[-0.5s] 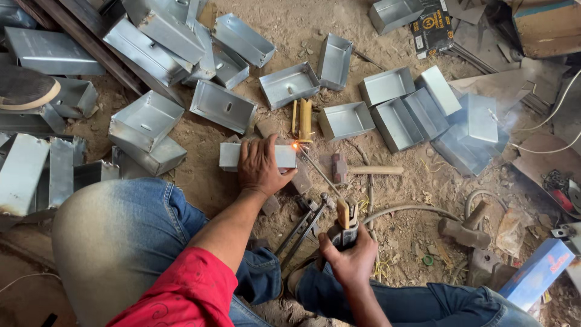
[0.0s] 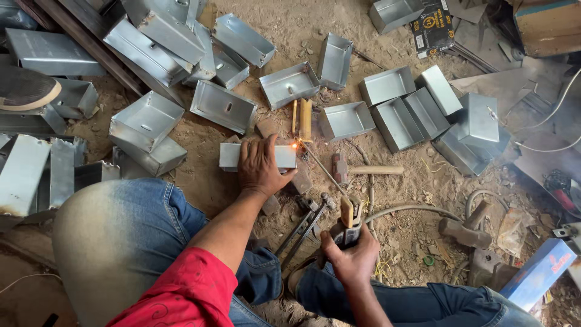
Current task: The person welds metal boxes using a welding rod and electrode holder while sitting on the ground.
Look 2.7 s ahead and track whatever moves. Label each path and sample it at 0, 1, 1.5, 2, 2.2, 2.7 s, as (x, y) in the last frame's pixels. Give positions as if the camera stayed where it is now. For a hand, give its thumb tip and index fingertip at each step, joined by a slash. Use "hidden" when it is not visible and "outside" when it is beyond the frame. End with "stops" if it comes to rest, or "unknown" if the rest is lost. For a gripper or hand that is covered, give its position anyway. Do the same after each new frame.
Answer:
left hand: (294, 169)/(274, 132) (293, 169)/(274, 132) (283, 164)/(271, 134) (293, 169)/(273, 132) stops

